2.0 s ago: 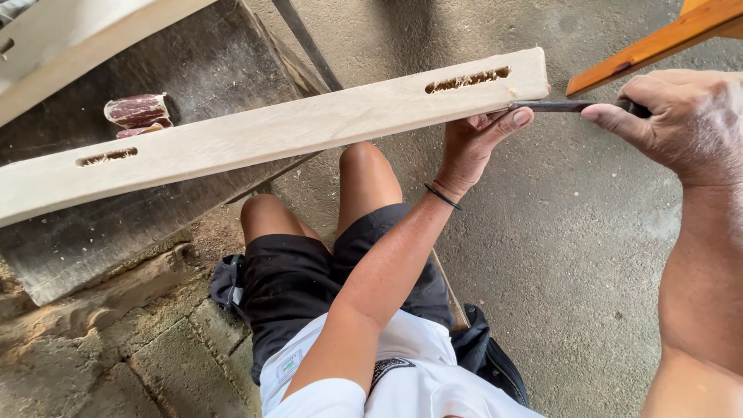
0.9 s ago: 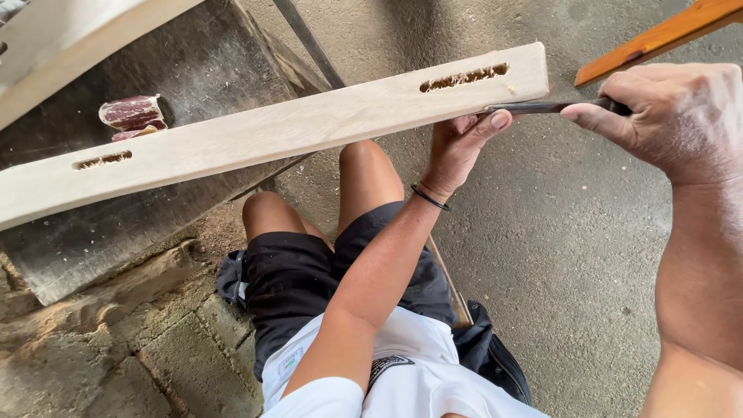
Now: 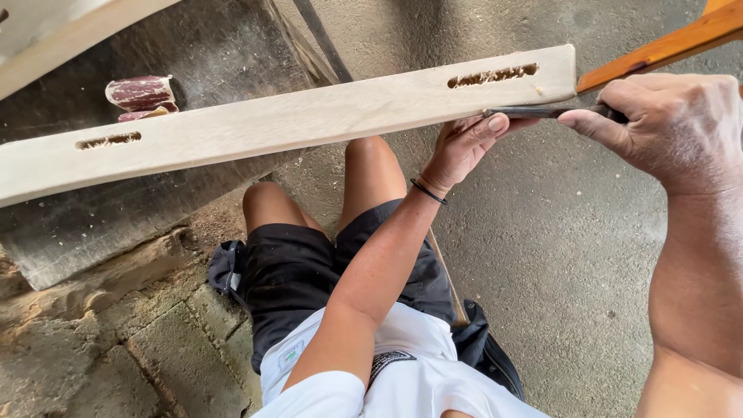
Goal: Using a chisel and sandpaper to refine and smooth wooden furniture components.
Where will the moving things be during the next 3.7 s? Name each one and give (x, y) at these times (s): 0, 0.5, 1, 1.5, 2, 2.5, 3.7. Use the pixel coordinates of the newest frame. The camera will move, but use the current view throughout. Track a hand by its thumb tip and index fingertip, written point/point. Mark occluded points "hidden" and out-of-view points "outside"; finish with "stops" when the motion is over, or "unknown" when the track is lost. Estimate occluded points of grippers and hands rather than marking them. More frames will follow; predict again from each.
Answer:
long pale wooden chair leg with mortises: (116, 154) (114, 150) (111, 153) (111, 153) (117, 156) (154, 149) (49, 181)
blue-handled chisel: (592, 111) (570, 107) (555, 123) (566, 112) (530, 99) (188, 61) (156, 36)
folded maroon sandpaper: (142, 96) (142, 96) (142, 96) (142, 96) (142, 96) (142, 96) (196, 15)
left hand: (505, 118)/(526, 93) (488, 123)/(510, 83) (491, 135)/(517, 111) (492, 129)/(516, 100) (486, 136)/(516, 110) (425, 126)/(425, 110) (247, 185)/(216, 133)
right hand: (565, 110)/(627, 121) (538, 112)/(610, 119) (518, 130)/(589, 129) (521, 119)/(604, 91) (498, 119)/(564, 70) (211, 75)/(204, 61) (244, 73)/outside

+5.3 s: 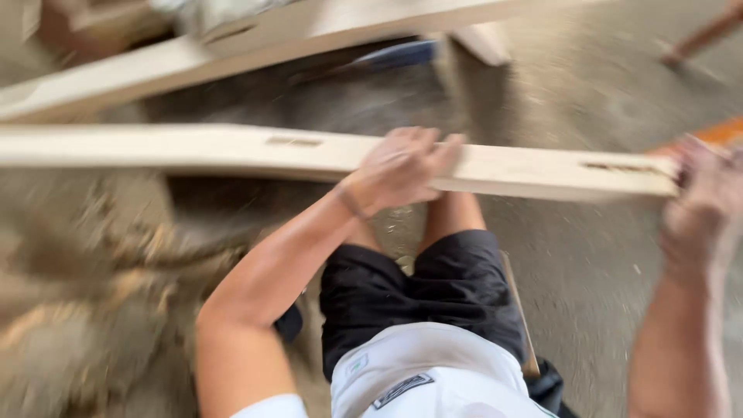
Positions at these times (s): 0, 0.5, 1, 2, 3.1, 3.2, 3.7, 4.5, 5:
long pale wooden chair leg with mortises: (295, 152) (251, 164) (307, 148) (297, 132) (294, 145) (293, 142) (289, 147) (293, 147) (295, 150)
folded maroon sandpaper: (690, 160) (701, 147) (716, 130) (645, 109) (563, 127) (645, 132) (625, 125) (500, 121) (553, 117)
left hand: (437, 191)/(459, 140) (452, 204)/(461, 170) (442, 164)/(428, 136) (444, 151)/(428, 132) (440, 169)/(431, 135) (439, 170)/(432, 135) (439, 167)/(429, 134) (449, 161)/(422, 137) (439, 165)/(429, 130)
right hand: (694, 165)/(684, 143) (635, 119)/(643, 104) (713, 120)/(717, 115) (642, 103)/(672, 118) (556, 136)/(542, 129) (633, 141)/(626, 128) (611, 132)/(604, 129) (494, 129)/(490, 119) (552, 119)/(539, 122)

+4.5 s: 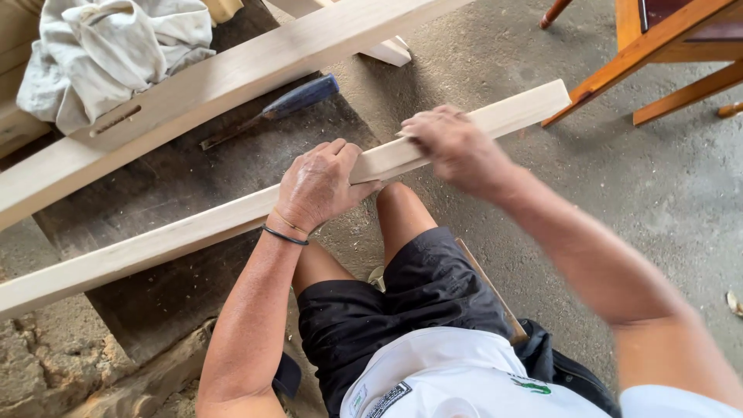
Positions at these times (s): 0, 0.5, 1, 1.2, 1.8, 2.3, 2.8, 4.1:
long pale wooden chair leg with mortises: (226, 221) (229, 221) (225, 220) (228, 216) (222, 222) (230, 217) (232, 199) (244, 176)
folded maroon sandpaper: (416, 135) (460, 118) (513, 100) (498, 113) (571, 81) (587, 81) (589, 53) (477, 74)
left hand: (383, 183)/(351, 168) (376, 188)/(355, 160) (378, 187)/(352, 167) (376, 188)/(351, 169) (367, 186)/(364, 160) (398, 184)/(382, 143) (395, 153)/(387, 103) (406, 113)/(391, 62)
right hand: (413, 143)/(407, 135) (460, 121)/(450, 126) (518, 104)/(499, 108) (504, 114)/(491, 123) (567, 79)/(557, 87) (588, 84)/(570, 82) (591, 57)/(580, 46) (468, 72)/(469, 79)

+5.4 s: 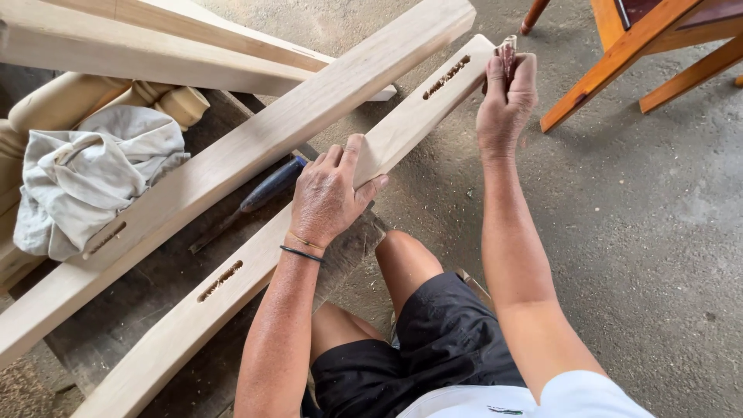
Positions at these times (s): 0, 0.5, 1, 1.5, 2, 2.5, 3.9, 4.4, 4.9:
folded maroon sandpaper: (506, 56) (506, 57) (453, 113) (454, 116) (489, 64) (508, 38) (556, 37) (506, 58) (500, 57)
right hand: (497, 59)/(497, 73) (495, 62)/(492, 68) (446, 109)/(447, 123) (443, 107)/(442, 121) (479, 64)/(476, 74) (496, 42)/(493, 49) (544, 41)/(539, 58) (497, 45)/(495, 32) (495, 52)/(485, 53)

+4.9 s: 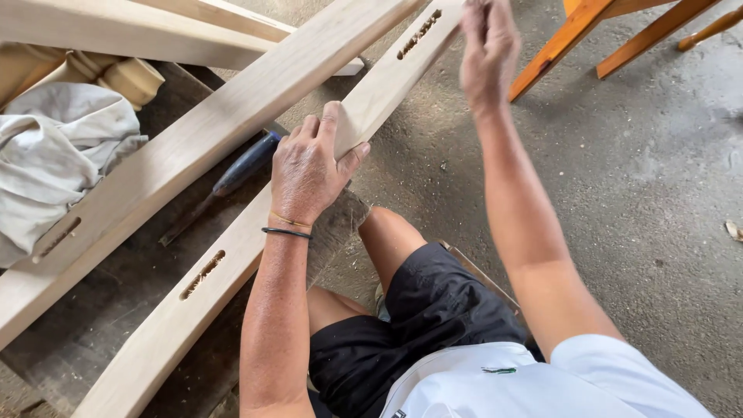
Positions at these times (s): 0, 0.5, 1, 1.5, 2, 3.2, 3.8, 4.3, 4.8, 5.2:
long pale wooden chair leg with mortises: (211, 281) (208, 283) (208, 284) (217, 274) (218, 273) (220, 278) (229, 268) (242, 254) (244, 246) (246, 254)
folded maroon sandpaper: (479, 12) (417, 70) (409, 93) (445, 35) (468, 3) (446, 26) (426, 28) hidden hidden hidden
right hand: (474, 5)/(464, 8) (411, 73)/(407, 78) (397, 89)/(397, 89) (436, 48)/(457, 21) (462, 6)/outside (436, 35)/(465, 2) (422, 47)/(427, 16) (425, 45)/(432, 18) (397, 66)/(404, 35) (422, 42)/(414, 26)

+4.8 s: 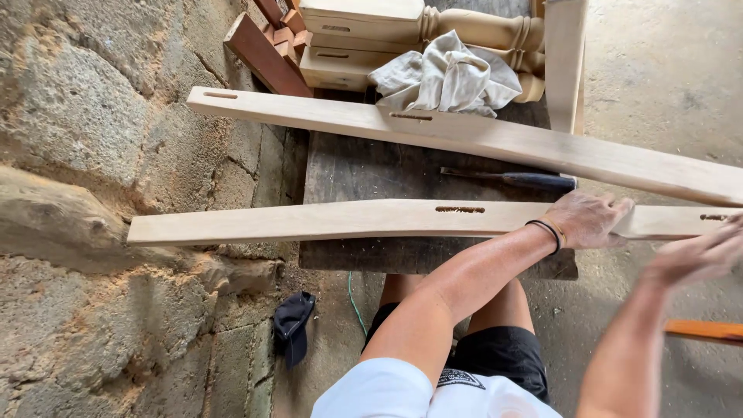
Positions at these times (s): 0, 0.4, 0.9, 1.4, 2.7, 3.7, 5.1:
long pale wooden chair leg with mortises: (460, 217) (457, 222) (465, 220) (456, 222) (466, 222) (470, 222) (502, 231)
folded maroon sandpaper: hidden hidden hidden (705, 231) outside (635, 225) (682, 246)
left hand: (626, 246)/(622, 212) (623, 248)/(619, 215) (626, 245)/(622, 217) (624, 252)/(626, 216) (594, 243)/(612, 217) (405, 245)/(375, 206) (438, 248)/(413, 207)
right hand: (714, 235)/(737, 225) outside/(742, 226) (704, 245)/(703, 236) (678, 246)/(705, 238) outside/(728, 244) (633, 232)/(612, 230) (681, 258)/(658, 250)

